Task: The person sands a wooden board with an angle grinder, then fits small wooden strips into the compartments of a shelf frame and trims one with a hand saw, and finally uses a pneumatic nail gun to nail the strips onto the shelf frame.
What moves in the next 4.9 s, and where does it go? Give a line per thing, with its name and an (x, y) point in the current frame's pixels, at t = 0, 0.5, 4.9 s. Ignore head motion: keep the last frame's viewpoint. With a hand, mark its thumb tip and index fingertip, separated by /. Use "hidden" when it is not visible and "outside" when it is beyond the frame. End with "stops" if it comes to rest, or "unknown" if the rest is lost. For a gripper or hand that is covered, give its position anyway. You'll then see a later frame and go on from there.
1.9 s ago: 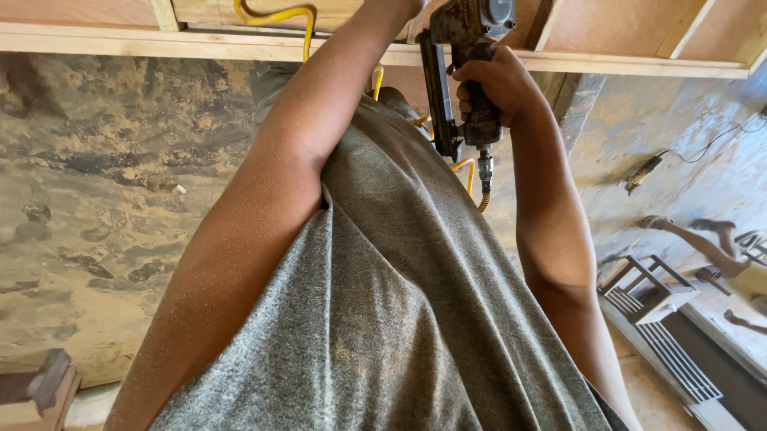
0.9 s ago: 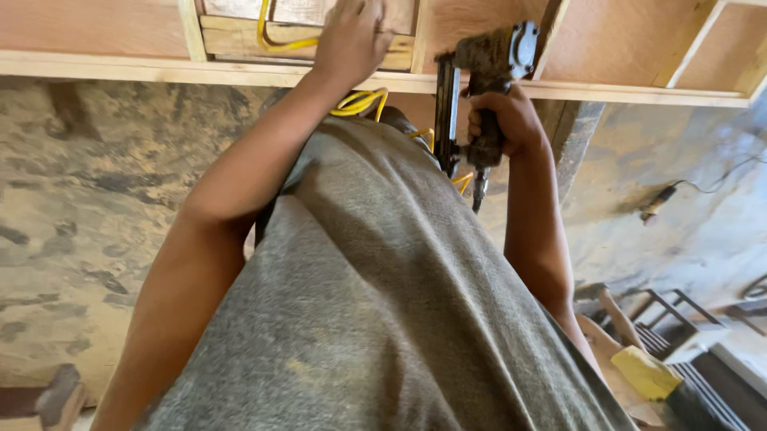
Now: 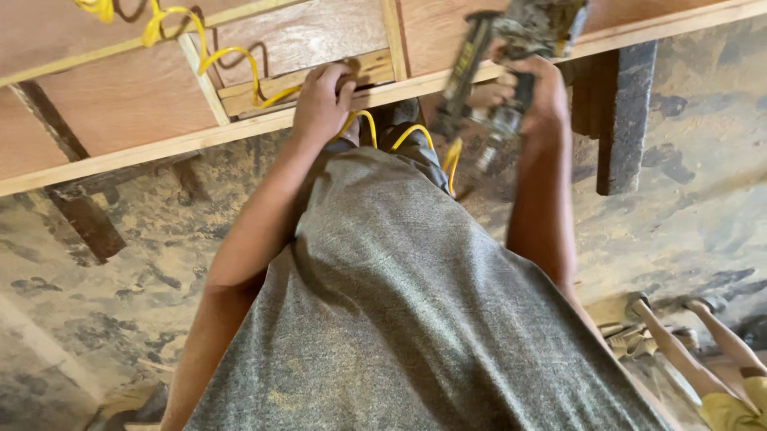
pneumatic nail gun: (509, 62) (516, 83) (457, 76)
yellow coiled air hose: (264, 98) (336, 122) (384, 144)
left hand: (356, 82)/(351, 74) (405, 402)/(426, 375) unknown
right hand: (518, 60)/(504, 58) (515, 95)/(508, 90) (454, 91)/(449, 86)

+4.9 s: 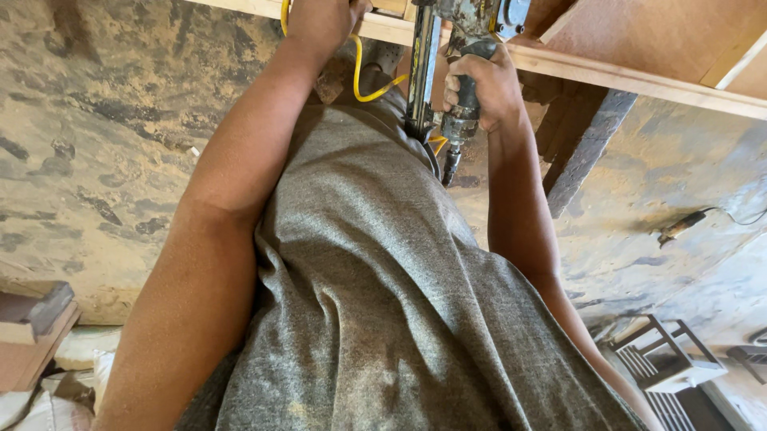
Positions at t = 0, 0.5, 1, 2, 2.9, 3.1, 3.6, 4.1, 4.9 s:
pneumatic nail gun: (465, 50) (465, 52) (418, 45) (362, 33) (369, 29) (367, 44) (355, 40) outside outside
yellow coiled air hose: (360, 90) (360, 91) (360, 72) outside outside outside outside outside outside
right hand: (456, 65)/(453, 57) (455, 70)/(457, 66) (417, 82)/(432, 59) (345, 67)/(373, 64) (354, 64)/(377, 65) (350, 74)/(374, 74) (340, 76)/(365, 74) (251, 1)/outside (249, 6)/(247, 3)

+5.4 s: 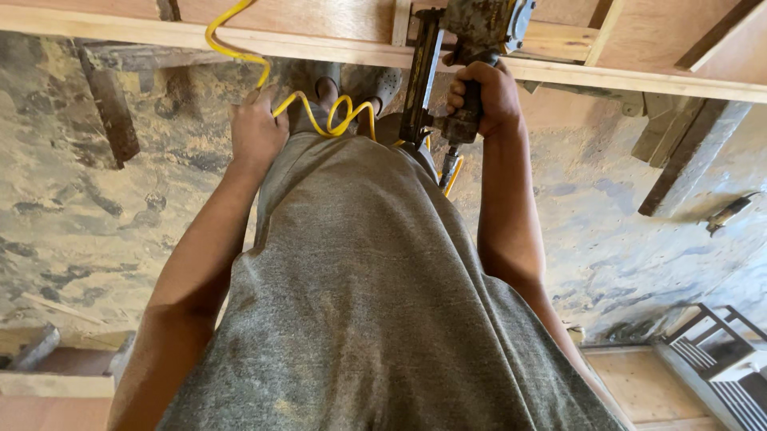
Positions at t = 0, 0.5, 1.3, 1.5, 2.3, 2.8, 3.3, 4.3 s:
pneumatic nail gun: (467, 57) (468, 51) (462, 65) (457, 68) (373, 63) (352, 50) (360, 41) (338, 67)
yellow coiled air hose: (264, 74) (266, 75) (262, 74) (263, 76) (254, 56) (188, 4) outside outside
left hand: (281, 108)/(275, 83) (283, 108)/(277, 83) (282, 106)/(277, 83) (283, 107)/(278, 85) (283, 107)/(271, 110) (233, 82)/(223, 78) (231, 80)/(220, 72) (232, 77)/(223, 69)
right hand: (463, 69)/(456, 66) (462, 63)/(452, 59) (457, 80)/(449, 76) (452, 83)/(443, 77) (372, 104)/(392, 87) (337, 81)/(365, 78) (346, 72)/(365, 73) (323, 101)/(343, 100)

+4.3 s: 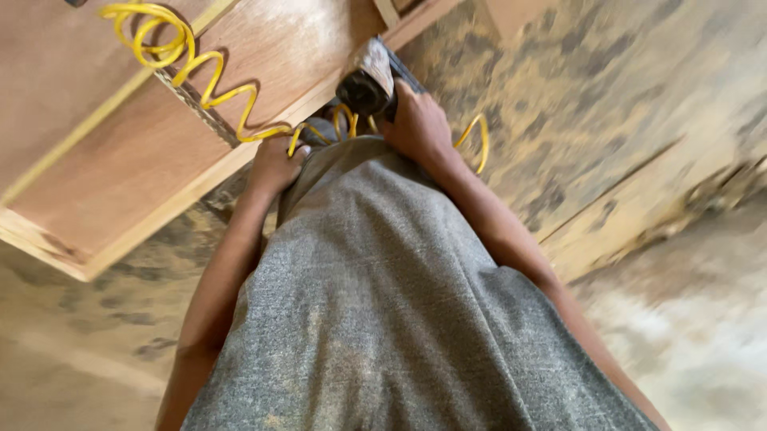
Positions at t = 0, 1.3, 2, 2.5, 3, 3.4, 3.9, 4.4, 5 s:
pneumatic nail gun: (376, 79) (225, 143) (243, 135) (257, 123) (248, 136) (236, 144) (249, 138) (262, 122) (236, 128)
yellow coiled air hose: (247, 120) (332, 212) (179, 84) (200, 83) (350, 206) (338, 211) (340, 212) (327, 187) (323, 193)
left hand: (311, 148)/(302, 147) (223, 173)/(243, 161) (152, 122)/(127, 133) (181, 113)/(153, 98) (173, 116)/(172, 120) (260, 163)/(273, 172) (269, 165)/(282, 168) (283, 163)/(286, 157) (269, 152)/(278, 145)
right hand: (382, 114)/(396, 100) (238, 157)/(235, 155) (254, 151)/(249, 147) (267, 143)/(268, 144) (257, 155)/(259, 153) (245, 157)/(244, 156) (245, 158)/(247, 154) (260, 126)/(262, 129) (227, 139)/(236, 134)

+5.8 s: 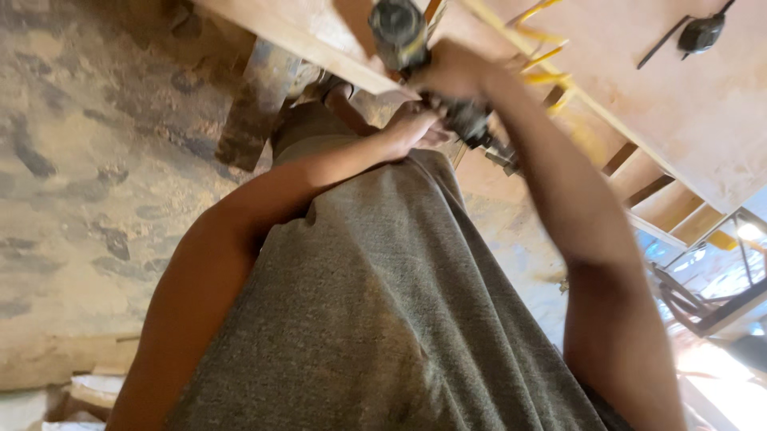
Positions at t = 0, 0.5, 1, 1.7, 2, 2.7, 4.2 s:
pneumatic nail gun: (425, 66) (445, 76) (441, 75) (443, 72) (438, 76) (438, 77) (439, 87)
yellow coiled air hose: (539, 54) (540, 95) (527, 97) (537, 98) (531, 99) (533, 95) (398, 171)
left hand: (453, 104)/(456, 115) (432, 40)/(445, 64) (434, 46)/(437, 58) (429, 53)/(431, 62) (430, 54)/(428, 67) (432, 59)/(432, 69) (386, 85)/(380, 83)
right hand: (406, 85)/(419, 91) (446, 119)/(459, 74) (439, 111)/(453, 62) (444, 109)/(452, 70) (441, 120)/(447, 77) (444, 118)/(451, 82) (434, 105)/(429, 112)

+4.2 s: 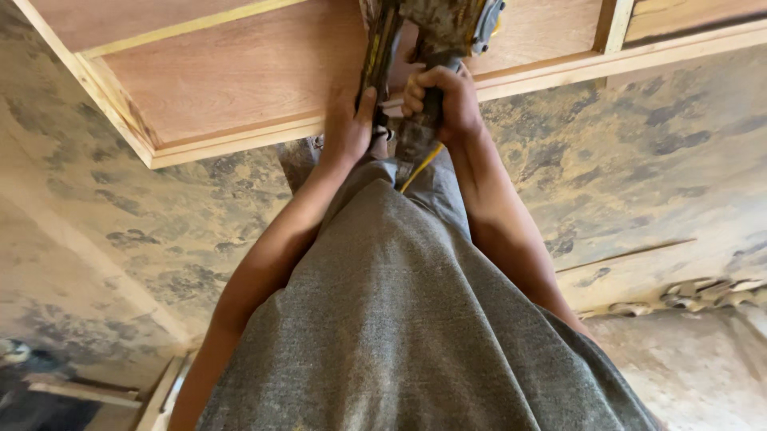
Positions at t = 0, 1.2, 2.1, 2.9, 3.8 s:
pneumatic nail gun: (425, 48) (361, 74) outside outside outside
yellow coiled air hose: (422, 168) (525, 36) outside outside outside
left hand: (371, 89)/(371, 88) (332, 119)/(350, 110) outside outside outside
right hand: (424, 77)/(424, 87) (391, 113)/(391, 66) outside outside (593, 27)/(605, 13)

